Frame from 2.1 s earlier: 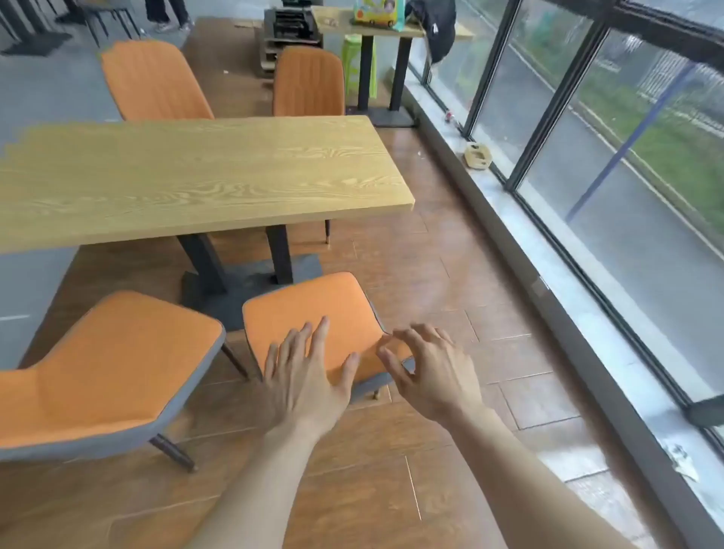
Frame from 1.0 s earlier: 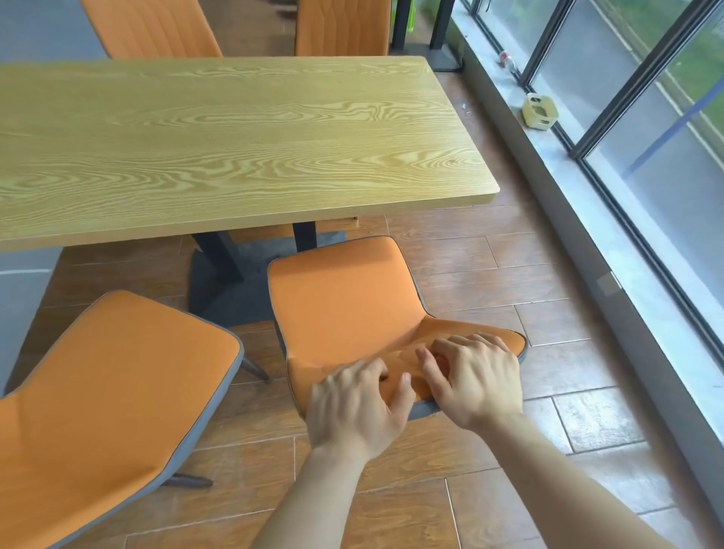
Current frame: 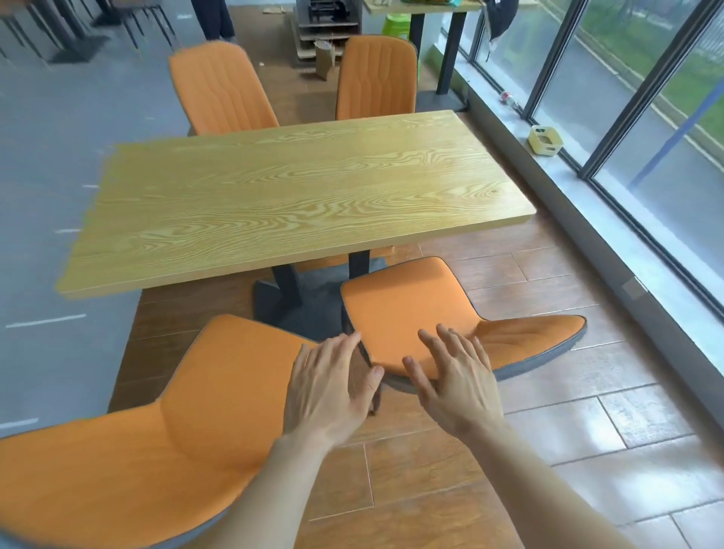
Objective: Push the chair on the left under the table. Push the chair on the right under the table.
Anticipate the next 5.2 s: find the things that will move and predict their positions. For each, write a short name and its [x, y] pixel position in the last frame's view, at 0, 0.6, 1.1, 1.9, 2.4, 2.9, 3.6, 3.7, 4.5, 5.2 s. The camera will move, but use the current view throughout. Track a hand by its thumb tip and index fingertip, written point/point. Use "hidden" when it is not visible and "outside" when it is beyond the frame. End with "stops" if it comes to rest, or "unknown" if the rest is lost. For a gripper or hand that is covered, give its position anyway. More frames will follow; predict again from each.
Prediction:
orange padded chair with grey back: [187, 436] [187, 436] [196, 417] [212, 392] [217, 377] stops
left hand: [378, 364]/[359, 331] [7, 470]/[43, 427] [29, 454]/[33, 470] [120, 425]/[111, 451] [107, 413]/[121, 387] outside outside outside outside outside
right hand: [411, 358]/[422, 336] [34, 499]/[117, 461] [80, 483]/[114, 503] [185, 429]/[206, 445] [158, 421]/[209, 385] outside outside outside outside outside

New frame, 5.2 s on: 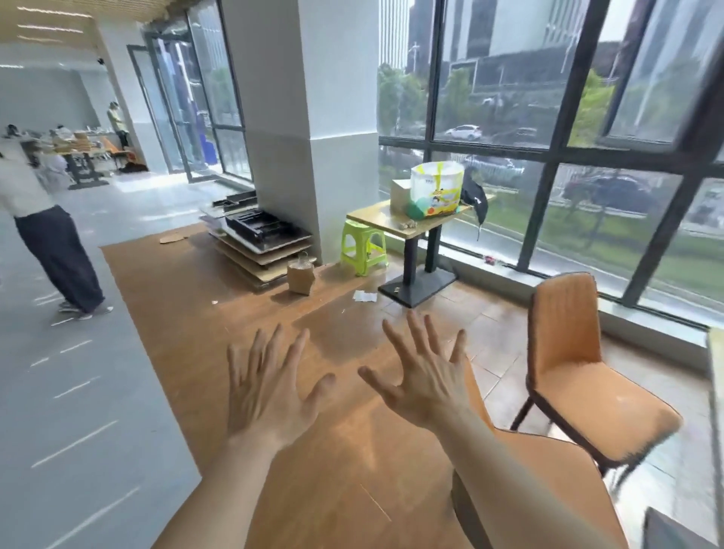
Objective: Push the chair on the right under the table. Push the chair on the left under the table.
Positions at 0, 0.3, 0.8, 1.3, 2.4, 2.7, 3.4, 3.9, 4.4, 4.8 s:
orange padded chair with grey back: [543, 481] [543, 481] [543, 481] [543, 481] [519, 464] [539, 481] [574, 513] stops
left hand: [328, 370]/[303, 327] [399, 281]/[386, 254] [494, 271]/[502, 254] [524, 347]/[547, 340] [495, 376]/[500, 395] [519, 383]/[522, 401] [559, 389]/[583, 402] [565, 300]/[588, 308] [575, 262]/[592, 269] [583, 260]/[600, 269]
right hand: [362, 366]/[386, 315] [425, 284]/[453, 260] [518, 278]/[564, 278] [535, 364]/[580, 396] [504, 401]/[495, 436] [526, 406]/[518, 440] [561, 413]/[570, 461] [574, 318]/[594, 356] [574, 275]/[587, 300] [578, 265]/[587, 290]

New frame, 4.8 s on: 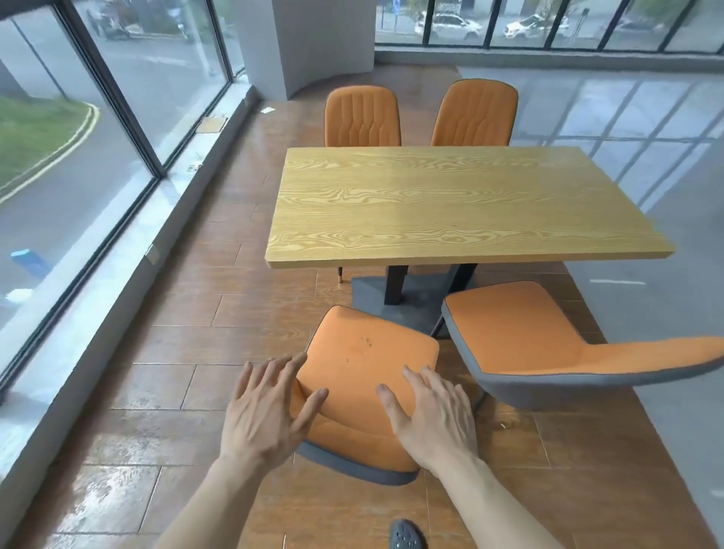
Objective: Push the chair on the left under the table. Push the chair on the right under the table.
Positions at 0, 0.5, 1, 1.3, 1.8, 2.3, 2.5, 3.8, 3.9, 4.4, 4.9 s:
orange padded chair with grey back: [549, 349] [549, 349] [549, 349] [549, 349] [549, 349] [549, 349] [549, 349] [549, 349] [549, 349] [558, 343] [563, 341]
orange padded chair with scuffed seat: [356, 391] [350, 390] [352, 360] [360, 329] [366, 316] [393, 335] [397, 334] [529, 313] stops
left hand: [323, 386]/[304, 357] [307, 397]/[303, 388] [319, 357]/[304, 374] [336, 316]/[317, 334] [340, 298]/[326, 315] [387, 336]/[369, 361] [385, 335]/[372, 358] [650, 341]/[606, 329] [683, 345]/[634, 332] [674, 353]/[633, 361] [631, 349]/[594, 356]
right hand: [382, 384]/[404, 362] [342, 422]/[366, 424] [353, 374]/[369, 385] [368, 329]/[382, 348] [369, 313]/[379, 325] [420, 341]/[426, 351] [420, 341]/[425, 350] [696, 324]/[683, 330] [698, 327]/[682, 327] [689, 331]/[671, 354] [663, 336]/[653, 358]

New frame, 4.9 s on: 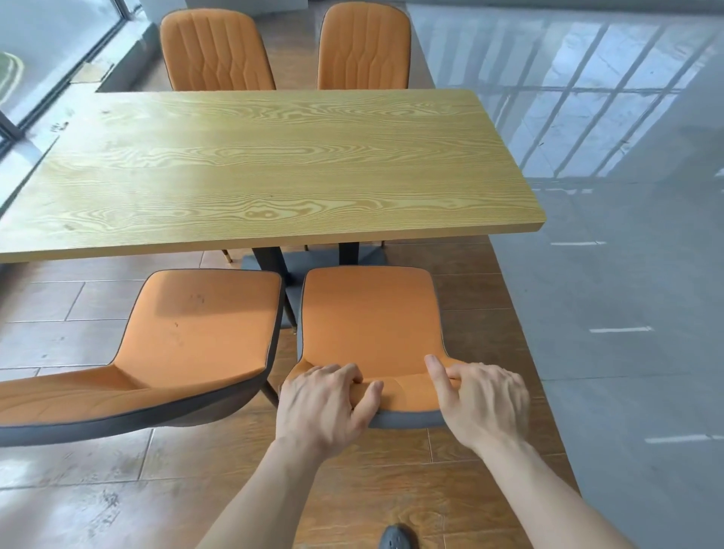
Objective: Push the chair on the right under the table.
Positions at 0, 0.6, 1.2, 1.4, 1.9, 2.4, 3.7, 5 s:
orange padded chair with grey back: [376, 346] [381, 338] [405, 359] stops
left hand: [377, 381]/[356, 383] [392, 369]/[370, 364] [488, 291]/[434, 230] [675, 202]/[588, 130] outside outside outside outside
right hand: [431, 358]/[444, 378] [441, 344]/[451, 362] [570, 299]/[590, 250] outside outside outside outside outside

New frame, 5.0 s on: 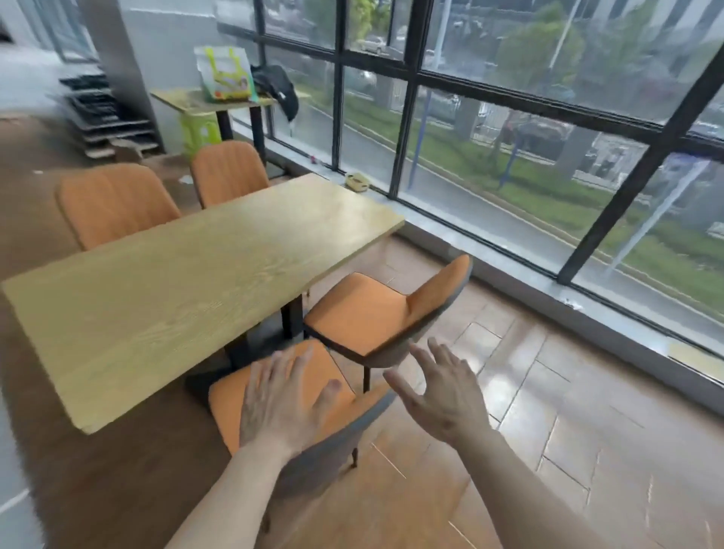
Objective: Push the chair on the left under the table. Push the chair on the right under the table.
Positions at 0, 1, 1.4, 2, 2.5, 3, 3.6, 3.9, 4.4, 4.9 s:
orange padded chair with grey back: [387, 317] [387, 317] [387, 317] [387, 317] [387, 317] [387, 317] [404, 301] [403, 305] [402, 317] [404, 314]
orange padded chair with grey back: [303, 421] [291, 407] [285, 404] [274, 407] [280, 411] stops
left hand: [334, 379]/[308, 342] [313, 404]/[299, 426] [300, 391]/[289, 414] [280, 397]/[271, 418] [309, 369]/[286, 371] [434, 271]/[410, 276] [455, 270]/[439, 286] [456, 276]/[438, 293] [453, 293]/[434, 309] [455, 287]/[429, 297]
right hand: [387, 369]/[408, 339] [330, 379]/[342, 383] [321, 369]/[326, 369] [305, 379]/[317, 381] [346, 340]/[345, 339] [441, 254]/[441, 258] [447, 254]/[459, 266] [449, 262]/[459, 276] [452, 276]/[461, 290] [455, 268]/[449, 286]

